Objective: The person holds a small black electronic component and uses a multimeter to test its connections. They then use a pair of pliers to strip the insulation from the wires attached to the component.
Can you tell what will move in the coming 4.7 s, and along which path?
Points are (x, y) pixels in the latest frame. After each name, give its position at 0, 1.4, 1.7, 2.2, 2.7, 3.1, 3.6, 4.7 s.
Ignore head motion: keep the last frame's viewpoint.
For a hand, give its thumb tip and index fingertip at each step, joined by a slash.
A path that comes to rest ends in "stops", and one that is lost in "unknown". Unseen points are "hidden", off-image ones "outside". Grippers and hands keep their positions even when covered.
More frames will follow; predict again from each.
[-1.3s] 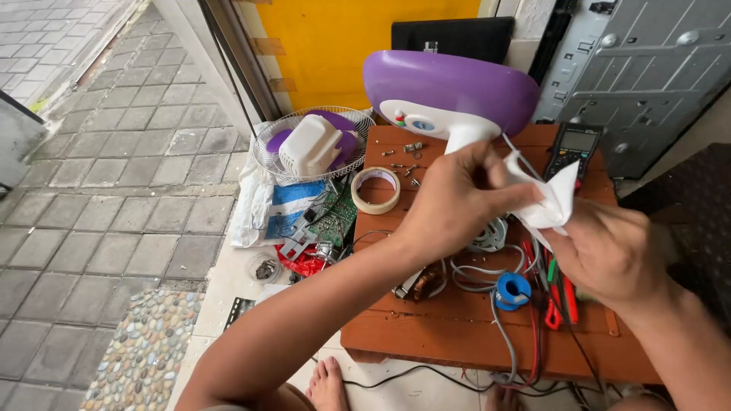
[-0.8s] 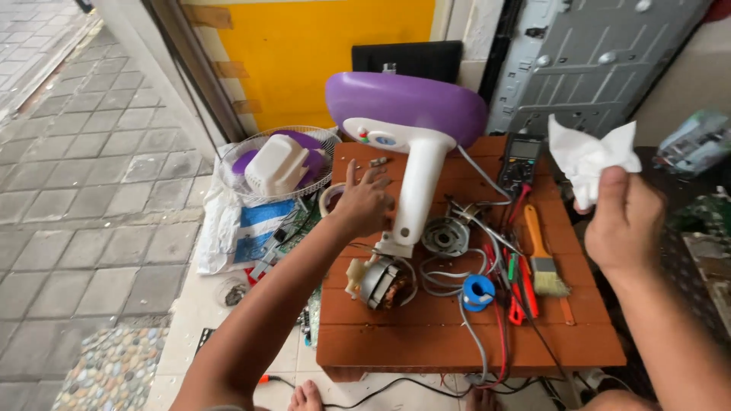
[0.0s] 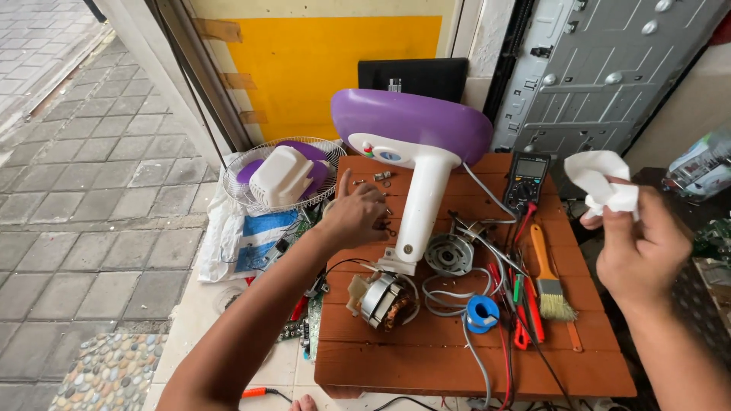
white tissue: (602, 185) (528, 204) (576, 224) (557, 245) (565, 247) stops
small black star-shaped component: hidden (395, 160) (381, 203) (312, 212) (331, 224) (341, 231) (348, 234) (393, 233)
red-handled pliers: (527, 311) (527, 311) (527, 311) (527, 311) (527, 311) (527, 311) (527, 311) (592, 273)
left hand: (390, 240)/(386, 216) (382, 162)/(392, 146) (354, 208)/(385, 194) (289, 225)/(315, 196) (307, 230)/(334, 212) (320, 238)/(343, 221) (327, 240)/(353, 220) (373, 234)/(393, 215)
right hand: (611, 199)/(602, 197) (548, 207)/(550, 208) (592, 233)/(599, 234) (575, 266)/(573, 251) (519, 315)/(531, 278) (526, 329)/(527, 295) (577, 322)/(564, 299) (599, 304)/(585, 275)

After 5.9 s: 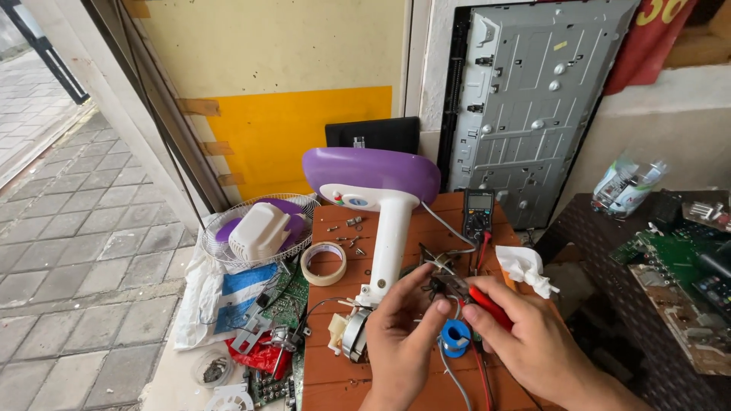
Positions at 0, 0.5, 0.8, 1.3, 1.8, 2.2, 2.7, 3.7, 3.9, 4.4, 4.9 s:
small black star-shaped component: (436, 287) (435, 285) (440, 284) (436, 281) (435, 283) (434, 282) (440, 286) (450, 295) stops
red-handled pliers: (484, 301) (480, 302) (443, 289) (411, 294) (443, 269) (449, 265) (471, 265) (465, 275) (469, 265) (465, 272) (465, 276)
right hand: (469, 308)/(459, 292) (469, 304)/(465, 281) (463, 298)/(458, 278) (460, 294)/(456, 277) (457, 294)/(456, 280) (458, 291)/(456, 276) (474, 289)/(469, 289) (474, 299)/(478, 309) (483, 292)/(477, 289) (474, 298)/(477, 301) (470, 304)/(483, 311)

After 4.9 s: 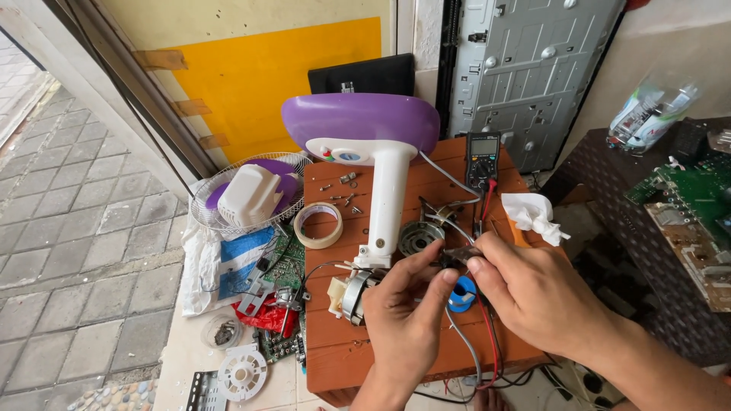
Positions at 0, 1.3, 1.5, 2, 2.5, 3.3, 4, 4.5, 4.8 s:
red-handled pliers: (468, 255) (468, 253) (465, 255) (461, 260) (480, 245) (465, 258) (474, 266) (483, 273) (476, 293)
left hand: (452, 274)/(439, 243) (447, 274)/(435, 244) (444, 274)/(434, 245) (447, 277)/(436, 248) (446, 273)/(434, 245) (447, 277)/(437, 249) (446, 278)/(441, 258) (444, 284)/(431, 273) (445, 291)/(424, 278)
right hand: (473, 265)/(488, 271) (476, 260)/(480, 260) (470, 265)/(481, 268) (465, 274)/(479, 281) (482, 256)/(479, 255) (469, 268)/(474, 267) (469, 273)/(489, 299) (499, 286)/(469, 257) (470, 306)/(459, 254)

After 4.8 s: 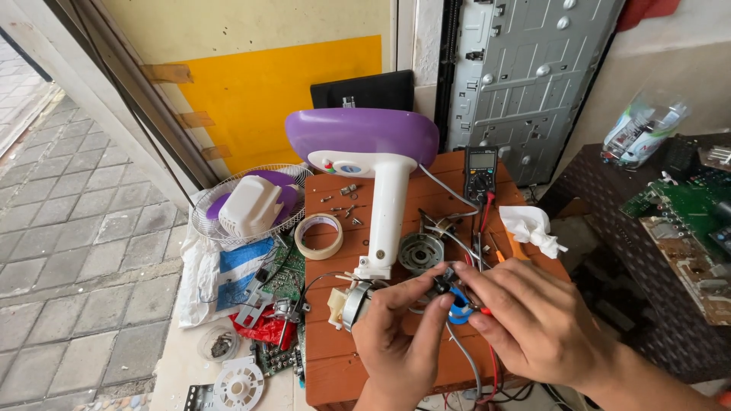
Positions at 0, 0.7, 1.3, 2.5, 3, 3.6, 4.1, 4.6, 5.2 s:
small black star-shaped component: (443, 283) (438, 282) (438, 282) (442, 281) (430, 275) (444, 282) (445, 286) (445, 288) (453, 287)
red-handled pliers: (477, 303) (473, 297) (471, 298) (465, 290) (494, 277) (475, 291) (472, 295) (478, 291) (481, 285)
left hand: (447, 300)/(426, 287) (443, 297)/(423, 284) (441, 295)/(422, 280) (441, 294)/(428, 284) (433, 287)/(422, 273) (444, 292)/(435, 273) (446, 296)/(436, 281) (446, 296)/(435, 286) (454, 298)/(441, 285)
right hand: (472, 315)/(460, 264) (474, 316)/(461, 270) (476, 313)/(463, 273) (465, 304)/(466, 276) (502, 287)/(483, 266) (486, 299)/(468, 275) (481, 304)/(464, 280) (498, 291)/(475, 276) (494, 279)/(476, 279)

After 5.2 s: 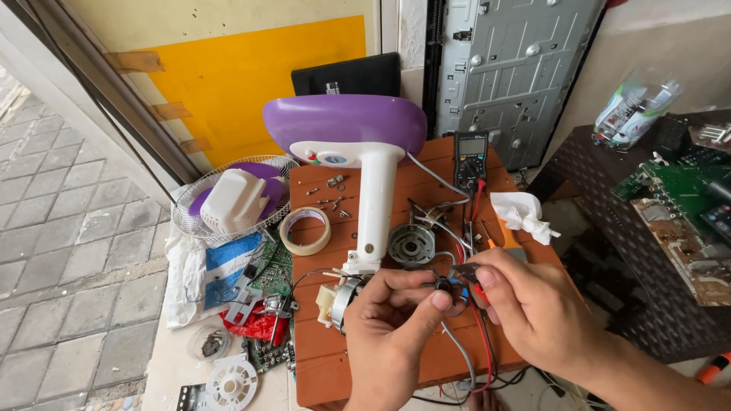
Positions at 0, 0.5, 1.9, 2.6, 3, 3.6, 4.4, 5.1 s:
red-handled pliers: (473, 281) (474, 290) (470, 297) (461, 276) (485, 280) (473, 281) (471, 283) (468, 298)
right hand: (486, 274)/(467, 274) (480, 276)/(475, 298) (481, 309)/(450, 269) (468, 286)/(455, 258) (500, 281)/(483, 267) (489, 281)/(472, 268) (484, 282)/(471, 271) (475, 284)/(469, 311)

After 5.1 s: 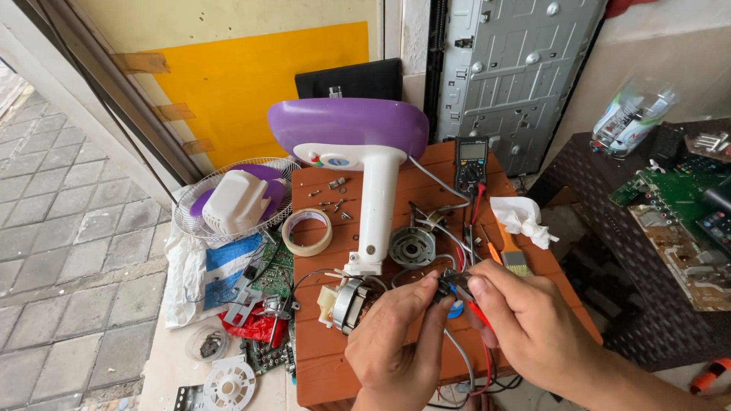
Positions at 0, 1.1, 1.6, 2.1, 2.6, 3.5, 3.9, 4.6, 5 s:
small black star-shaped component: (444, 288) (446, 288) (446, 287) (448, 292) (454, 294) (439, 289) (442, 291) (425, 281) (435, 286)
red-handled pliers: (471, 297) (472, 292) (474, 295) (476, 300) (487, 308) (474, 294) (470, 294) (485, 278) (468, 283)
left hand: (447, 297)/(434, 294) (450, 298)/(438, 291) (449, 298)/(435, 292) (452, 302)/(436, 299) (452, 304)/(445, 293) (443, 302)/(426, 290) (445, 303)/(430, 291) (428, 291)/(415, 272) (436, 298)/(423, 286)
right hand: (478, 283)/(472, 310) (484, 282)/(475, 292) (479, 279)/(483, 312) (478, 284)/(481, 312) (484, 288)/(486, 318) (484, 301)/(464, 278) (476, 303)/(466, 284) (502, 282)/(479, 261) (482, 284)/(461, 271)

